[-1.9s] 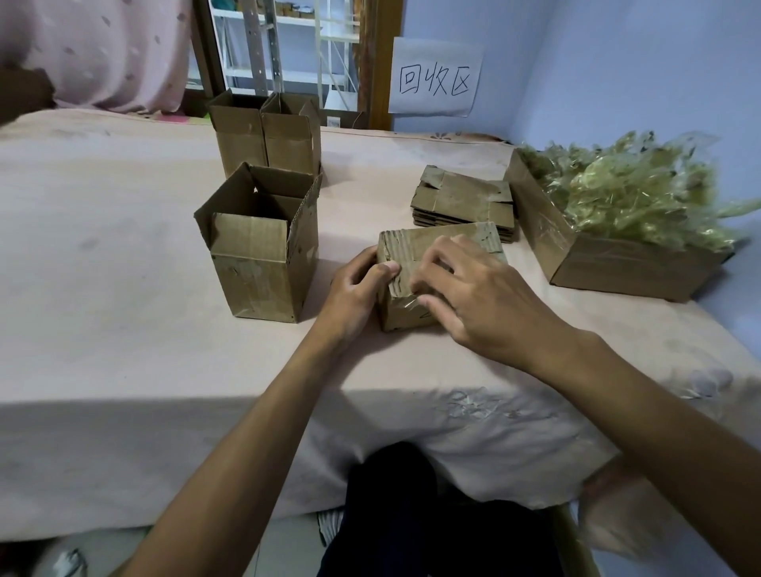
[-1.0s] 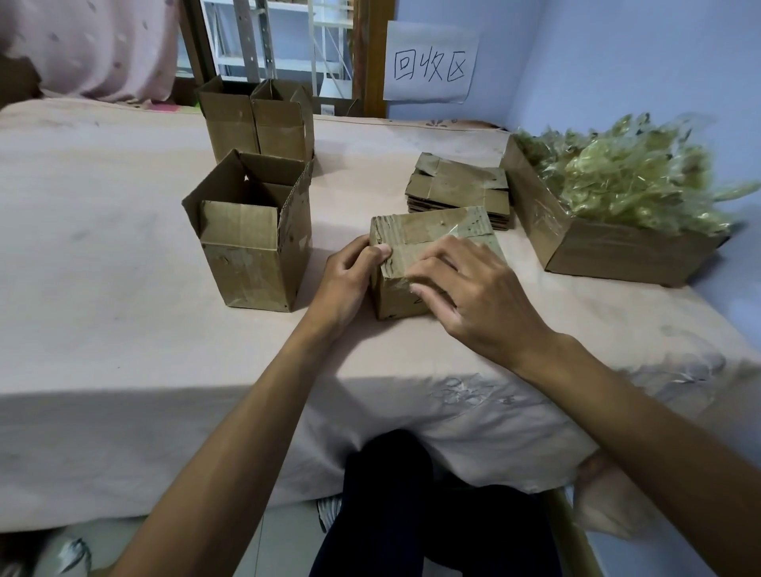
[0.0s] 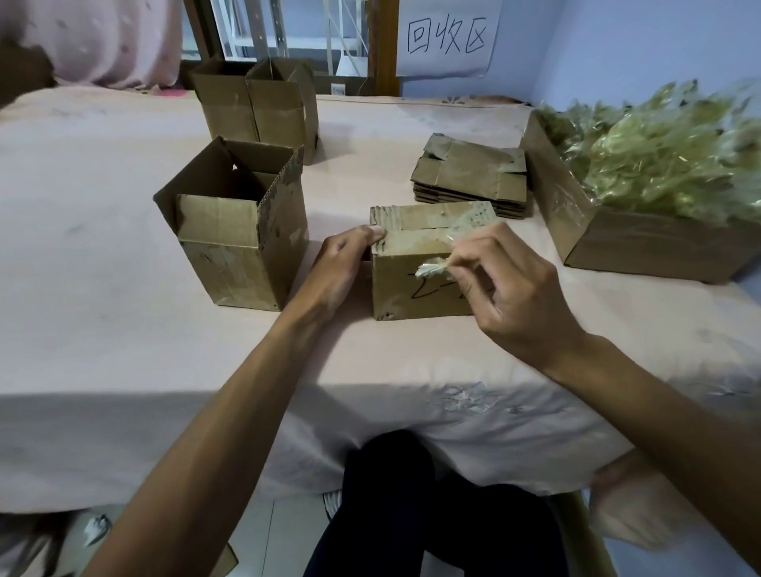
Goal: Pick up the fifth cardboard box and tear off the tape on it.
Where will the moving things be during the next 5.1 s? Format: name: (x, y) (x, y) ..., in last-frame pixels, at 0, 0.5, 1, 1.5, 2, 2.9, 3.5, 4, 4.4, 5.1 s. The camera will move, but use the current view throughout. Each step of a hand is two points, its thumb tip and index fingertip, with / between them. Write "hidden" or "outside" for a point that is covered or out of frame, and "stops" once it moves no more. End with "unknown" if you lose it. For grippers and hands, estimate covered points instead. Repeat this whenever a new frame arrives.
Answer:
small cardboard box marked 2-2: (430, 262) (434, 261) (439, 262) (439, 261) (456, 266) (473, 266) (467, 264) stops
strip of clear yellowish tape: (447, 256) (473, 232) (482, 236) (481, 243) (505, 230) (522, 247) (515, 282) (505, 270) (521, 259) (501, 262)
left hand: (377, 226)/(398, 244) (377, 229)/(400, 232) (382, 233)/(399, 228) (389, 241)/(393, 201) (458, 260)/(436, 207) (492, 308)/(454, 213) (494, 308)/(455, 215) (491, 312)/(454, 218) (490, 303)/(451, 208) (494, 308)/(452, 215)
right hand: (467, 255)/(465, 260) (486, 224)/(470, 216) (500, 218)/(504, 194) (501, 231)/(511, 241) (486, 237)/(515, 245) (489, 262)/(553, 245) (479, 308)/(499, 262) (491, 270)/(505, 263) (549, 271)/(526, 249) (498, 278)/(505, 249)

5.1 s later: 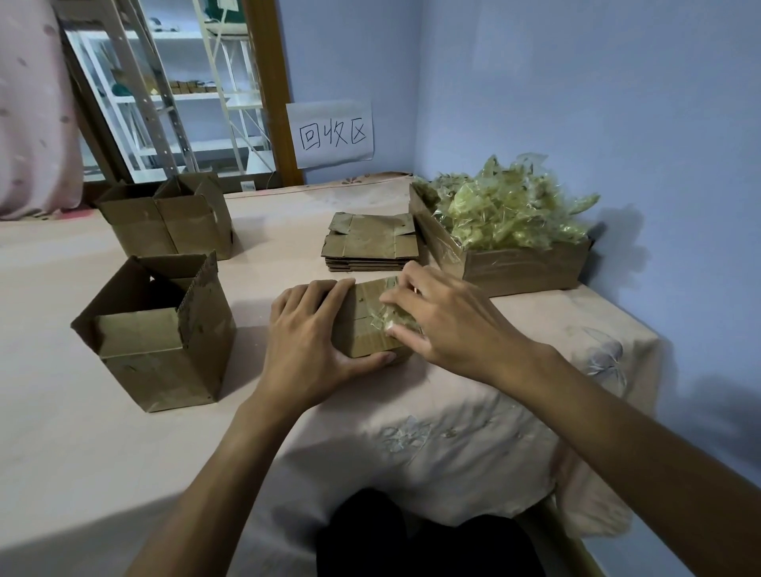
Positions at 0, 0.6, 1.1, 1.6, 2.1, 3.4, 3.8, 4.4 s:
strip of clear yellowish tape: (390, 313) (409, 308) (407, 300) (411, 303) (410, 298) (413, 298) (416, 296) (397, 299)
left hand: (394, 352)/(347, 284) (395, 354)/(352, 282) (394, 354)/(351, 283) (392, 351)/(352, 279) (387, 341)/(354, 274) (383, 335)/(355, 271) (382, 339)/(358, 273) (386, 344)/(357, 275)
right hand: (390, 326)/(391, 302) (416, 301)/(414, 304) (392, 311)/(414, 306) (415, 299)/(414, 293) (415, 318)/(397, 306) (423, 323)/(429, 296) (438, 298)/(441, 280) (414, 306)/(405, 300)

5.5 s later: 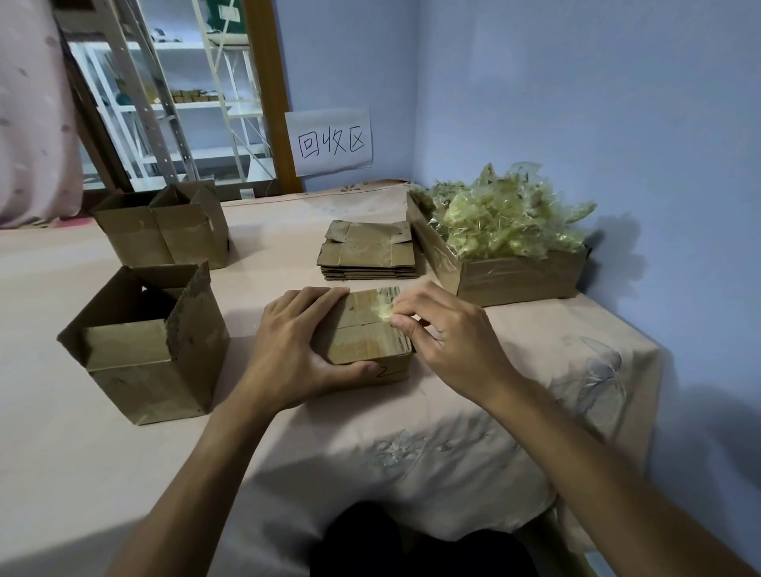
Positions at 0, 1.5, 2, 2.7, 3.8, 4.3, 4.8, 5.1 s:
strip of clear yellowish tape: (386, 308) (397, 300) (416, 307) (391, 309) (396, 295) (399, 293) (395, 294) (402, 296)
left hand: (379, 364)/(349, 290) (375, 380)/(349, 298) (379, 377)/(351, 297) (380, 384)/(351, 300) stops
right hand: (396, 312)/(396, 315) (413, 292)/(404, 286) (420, 310)/(434, 315) (381, 293)/(415, 293) (401, 301)/(394, 282) (408, 293)/(402, 290) (402, 289)/(397, 280) (398, 313)/(400, 285)

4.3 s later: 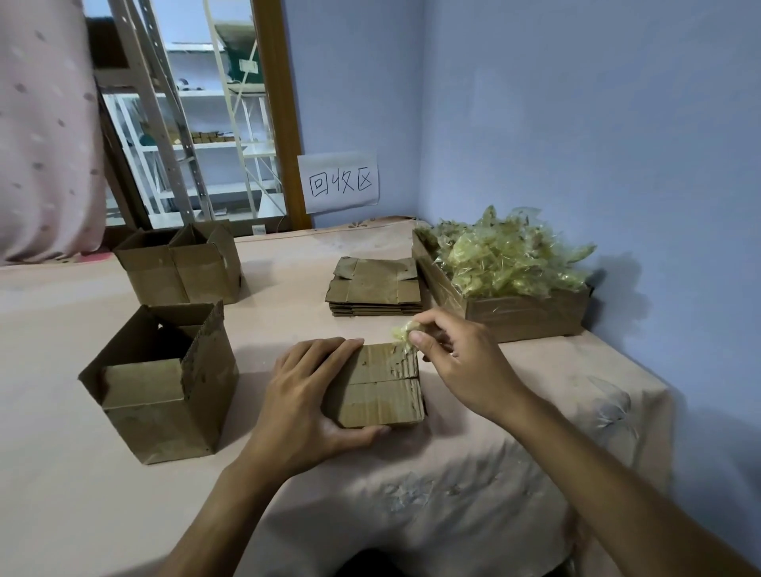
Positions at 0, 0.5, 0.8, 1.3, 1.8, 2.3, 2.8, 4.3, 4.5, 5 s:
small cardboard box marked 2-2: (371, 387) (372, 385) (372, 385) (374, 385) (372, 383) (369, 384) (370, 384) (369, 376) stops
strip of clear yellowish tape: (405, 333) (402, 334) (408, 336) (406, 333) (417, 332) (418, 331) (429, 333) (403, 369) (399, 367) (395, 363)
left hand: (388, 425)/(360, 339) (387, 425)/(360, 339) (388, 427)/(361, 340) (388, 427)/(360, 340) (387, 424)/(359, 338) (387, 426)/(360, 339) (387, 425)/(359, 339) (388, 411)/(357, 333) (388, 408)/(356, 331) (387, 403)/(353, 329)
right hand: (414, 333)/(409, 330) (408, 329)/(404, 320) (405, 353)/(407, 325) (414, 331)/(416, 332) (425, 324)/(424, 327) (432, 330)/(429, 327) (440, 329)/(437, 329) (419, 357)/(407, 366) (412, 361)/(406, 367) (401, 357)/(396, 355)

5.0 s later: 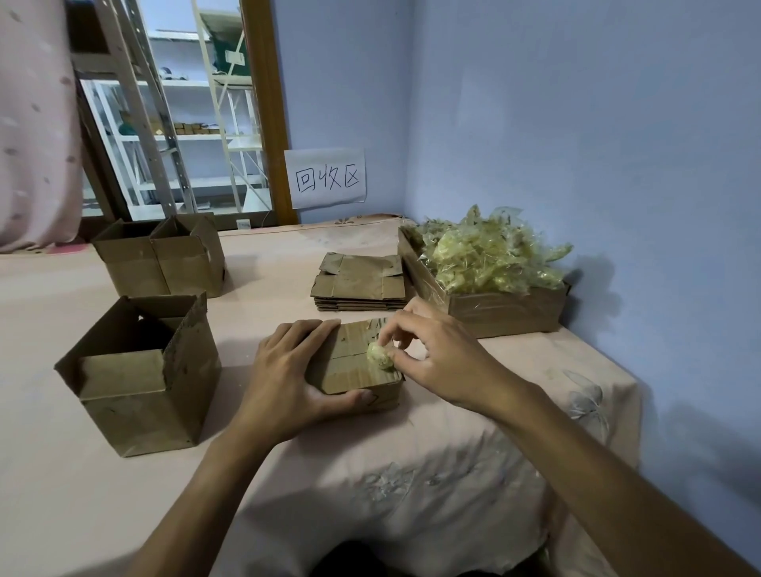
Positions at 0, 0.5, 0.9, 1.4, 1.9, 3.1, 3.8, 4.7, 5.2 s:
small cardboard box marked 2-2: (351, 364) (353, 367) (354, 367) (413, 345) (479, 329) (482, 329) (482, 329) (432, 322) (363, 354)
strip of clear yellowish tape: (379, 355) (386, 363) (447, 314) (544, 277) (572, 275) (544, 278) (545, 275) hidden hidden
left hand: (371, 393)/(339, 322) (374, 397)/(342, 324) (373, 396)/(342, 323) (435, 376)/(399, 299) (503, 353)/(464, 291) (501, 356)/(467, 294) (503, 357)/(467, 296) (454, 351)/(420, 279) (376, 394)/(352, 309)
right hand: (385, 349)/(380, 347) (391, 361)/(380, 350) (452, 321)/(453, 304) (555, 275)/(540, 267) (576, 280)/(587, 255) (551, 280)/(546, 284) (553, 283)/(557, 279) (507, 329)/(495, 269) (405, 396)/(399, 296)

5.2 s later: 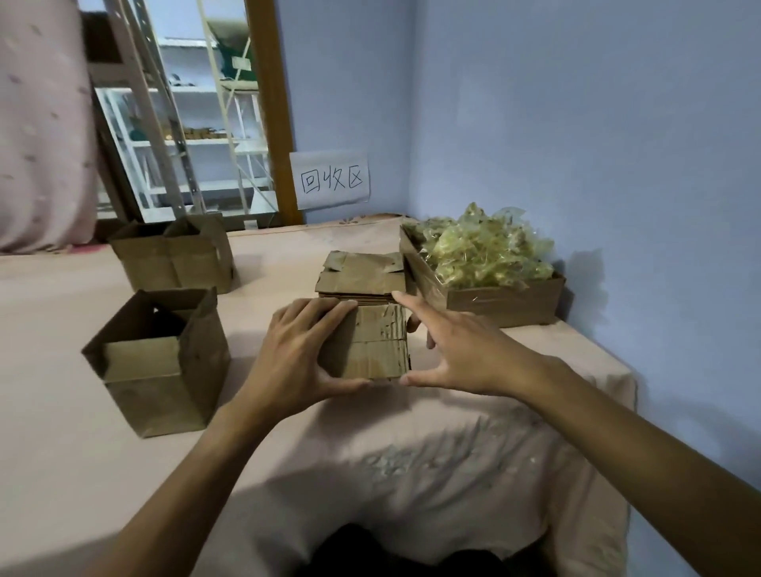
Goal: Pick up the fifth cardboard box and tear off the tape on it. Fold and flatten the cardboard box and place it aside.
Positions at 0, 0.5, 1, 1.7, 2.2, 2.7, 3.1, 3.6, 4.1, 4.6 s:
small cardboard box marked 2-2: (360, 341) (333, 327) (336, 334) (340, 342) (337, 342) (337, 343) (337, 343) (336, 343) (340, 342) (346, 345)
left hand: (373, 379)/(350, 301) (324, 374)/(296, 304) (332, 386)/(307, 330) (331, 380)/(302, 326) (339, 380)/(285, 316) (324, 388)/(295, 324) (328, 382)/(298, 327) (319, 370)/(297, 329) (300, 377)/(286, 327) (330, 392)/(294, 334)
right hand: (400, 380)/(394, 287) (381, 367)/(376, 296) (365, 386)/(377, 326) (382, 366)/(380, 328) (366, 321)/(381, 316) (352, 355)/(373, 330) (352, 355)/(374, 332) (392, 355)/(370, 326) (396, 342)/(371, 308) (378, 342)/(378, 328)

